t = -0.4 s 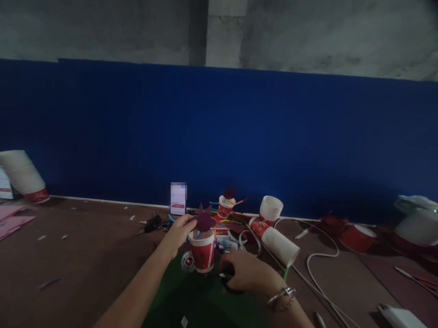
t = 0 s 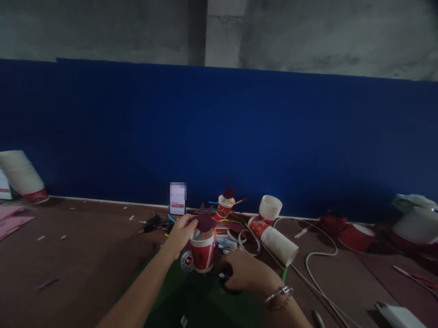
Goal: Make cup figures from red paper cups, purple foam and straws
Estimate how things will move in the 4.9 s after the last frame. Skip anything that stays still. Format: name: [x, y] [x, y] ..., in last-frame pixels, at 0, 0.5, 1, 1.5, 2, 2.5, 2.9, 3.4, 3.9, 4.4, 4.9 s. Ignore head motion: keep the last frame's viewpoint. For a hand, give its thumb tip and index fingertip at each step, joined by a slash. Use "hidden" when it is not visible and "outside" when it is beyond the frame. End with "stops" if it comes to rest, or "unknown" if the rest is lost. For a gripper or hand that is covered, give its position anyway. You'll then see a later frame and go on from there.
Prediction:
red cup figure with purple bunny head: [202, 249] [201, 248] [202, 246] [201, 232] [211, 242] [212, 247] [211, 248] [209, 247] stops
black-handled scissors: [226, 276] [225, 275] [224, 273] [222, 265] [225, 270] stops
left hand: [200, 220]/[200, 220] [200, 219]/[199, 220] [199, 219]/[198, 220] [191, 212]/[190, 212] [204, 221]/[204, 222] [207, 224]/[207, 223] [208, 225]/[208, 225] [202, 221]/[202, 222] [207, 223]/[208, 222] [202, 222]/[203, 223] [204, 221]/[205, 224]
right hand: [228, 288]/[221, 275] [227, 291]/[219, 277] [219, 288]/[219, 281] [227, 274]/[226, 255] [225, 226]/[221, 228] [221, 231]/[217, 225] [222, 231]/[219, 230] [225, 226]/[226, 235] [224, 227]/[221, 226] [220, 231]/[217, 227] [221, 232]/[219, 223]

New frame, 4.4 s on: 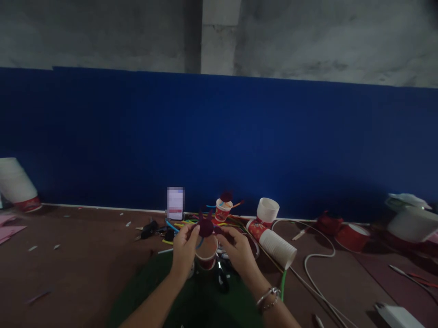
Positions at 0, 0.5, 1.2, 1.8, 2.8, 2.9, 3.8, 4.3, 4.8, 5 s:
red cup figure with purple bunny head: [207, 248] [208, 250] [209, 256] [202, 244] [196, 211] [196, 211] [194, 211] [191, 211] stops
left hand: [200, 226]/[201, 227] [202, 226]/[203, 228] [206, 229]/[207, 232] [192, 221]/[193, 223] [174, 215]/[169, 205] [174, 216]/[170, 205] [182, 221]/[179, 212] [183, 226]/[180, 215] stops
right hand: [218, 235]/[215, 232] [219, 237]/[217, 227] [219, 238]/[216, 245] [211, 247]/[221, 221] [191, 215]/[199, 213] [191, 216]/[199, 214] [191, 219]/[202, 217] [189, 218]/[200, 217] [187, 220]/[200, 215] [209, 222]/[210, 219]

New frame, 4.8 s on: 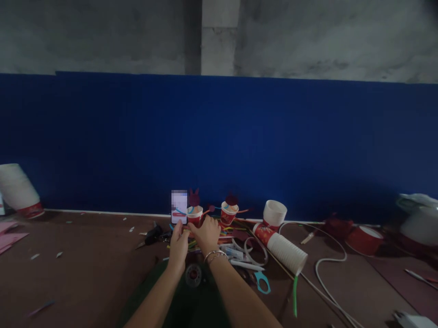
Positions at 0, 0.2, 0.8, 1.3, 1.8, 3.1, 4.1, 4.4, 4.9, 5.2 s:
black-handled scissors: [232, 284] [232, 284] [232, 284] [232, 284] [232, 284] [246, 309] [251, 308] [247, 311] [247, 298] [247, 304]
plain red paper cup: [274, 213] [274, 213] [273, 212] [280, 187] [215, 256] [217, 284] [208, 267] [208, 266] [206, 263] [206, 262]
left hand: [187, 229]/[184, 220] [187, 230]/[183, 220] [205, 235]/[202, 221] [212, 242]/[209, 227] [224, 268]/[210, 245] [226, 300]/[220, 265] [210, 276]/[211, 273] [208, 275]/[209, 270] [207, 276]/[211, 276] [208, 276]/[211, 276]
right hand: [191, 224]/[204, 219] [214, 226]/[215, 223] [279, 213]/[276, 216] [280, 192]/[279, 194] [241, 259]/[230, 250] [231, 292]/[230, 262] [237, 291]/[224, 275] [234, 293]/[222, 277] [229, 288]/[222, 283] [230, 291]/[223, 283]

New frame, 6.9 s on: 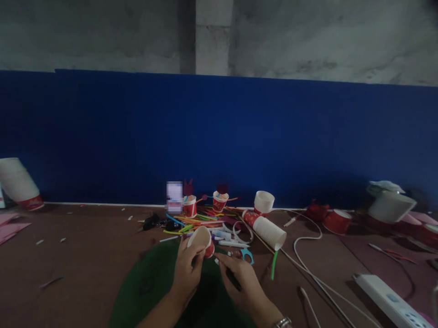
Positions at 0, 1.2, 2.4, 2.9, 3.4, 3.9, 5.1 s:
black-handled scissors: [232, 277] [241, 273] [239, 268] [253, 266] [242, 274] [237, 281] [229, 281]
plain red paper cup: [203, 242] [213, 246] [209, 239] [214, 248] [214, 255] [214, 249] [202, 244]
left hand: [202, 252]/[205, 250] [214, 274]/[197, 232] [203, 250]/[197, 233] [197, 247]/[201, 241] [218, 271]/[209, 238] [213, 266]/[204, 237] [201, 254]/[204, 253]
right hand: [219, 268]/[211, 259] [230, 250]/[224, 252] [232, 258]/[227, 250] [233, 250]/[232, 240] [223, 256]/[222, 252] [229, 263]/[219, 250] [219, 260]/[216, 264]

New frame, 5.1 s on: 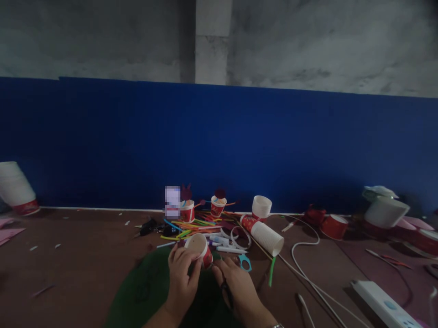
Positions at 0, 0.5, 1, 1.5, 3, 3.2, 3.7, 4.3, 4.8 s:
black-handled scissors: [227, 288] [226, 288] [228, 289] [225, 290] [236, 278] [235, 280] [245, 273] [238, 284] [230, 291]
plain red paper cup: [200, 250] [199, 249] [197, 248] [197, 248] [211, 247] [204, 243] [209, 251] [198, 255] [199, 255]
left hand: [198, 260]/[201, 259] [198, 260]/[202, 259] [200, 262]/[205, 262] [201, 261]/[205, 262] [205, 263]/[202, 243] [198, 255]/[191, 237] [205, 262]/[195, 241] [200, 260]/[194, 241] [200, 262]/[206, 247]
right hand: [216, 267]/[213, 270] [216, 266]/[213, 268] [214, 267]/[214, 283] [217, 270]/[214, 274] [223, 259]/[221, 270] [226, 258]/[225, 264] [221, 256]/[220, 268] [224, 257]/[220, 268] [218, 267]/[218, 275]

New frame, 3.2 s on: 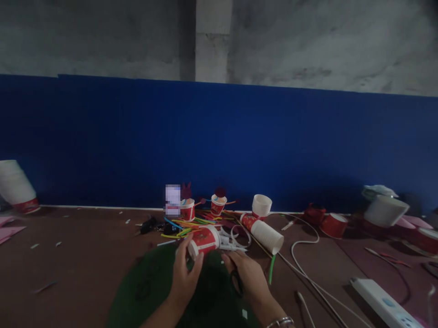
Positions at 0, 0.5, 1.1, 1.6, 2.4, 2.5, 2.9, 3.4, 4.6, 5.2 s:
black-handled scissors: [235, 278] [245, 271] [238, 282] [231, 289] [216, 271] [221, 258] [217, 271] [224, 263] [231, 268] [220, 266]
plain red paper cup: [204, 241] [209, 250] [199, 254] [200, 253] [195, 238] [193, 239] [193, 239] [196, 240] [197, 241] [198, 247]
left hand: [198, 253]/[191, 236] [205, 261]/[195, 239] [200, 258]/[194, 240] [200, 260]/[206, 246] [202, 247]/[205, 237] [200, 246]/[204, 236] [201, 249]/[204, 236] [202, 251]/[207, 240] [201, 250]/[207, 240] [205, 253]/[204, 236]
right hand: [226, 257]/[225, 263] [221, 255]/[220, 266] [224, 255]/[220, 267] [219, 266]/[218, 273] [210, 254]/[211, 264] [209, 250]/[208, 269] [209, 254]/[210, 265] [209, 254]/[213, 271] [210, 251]/[207, 269] [212, 250]/[213, 245]

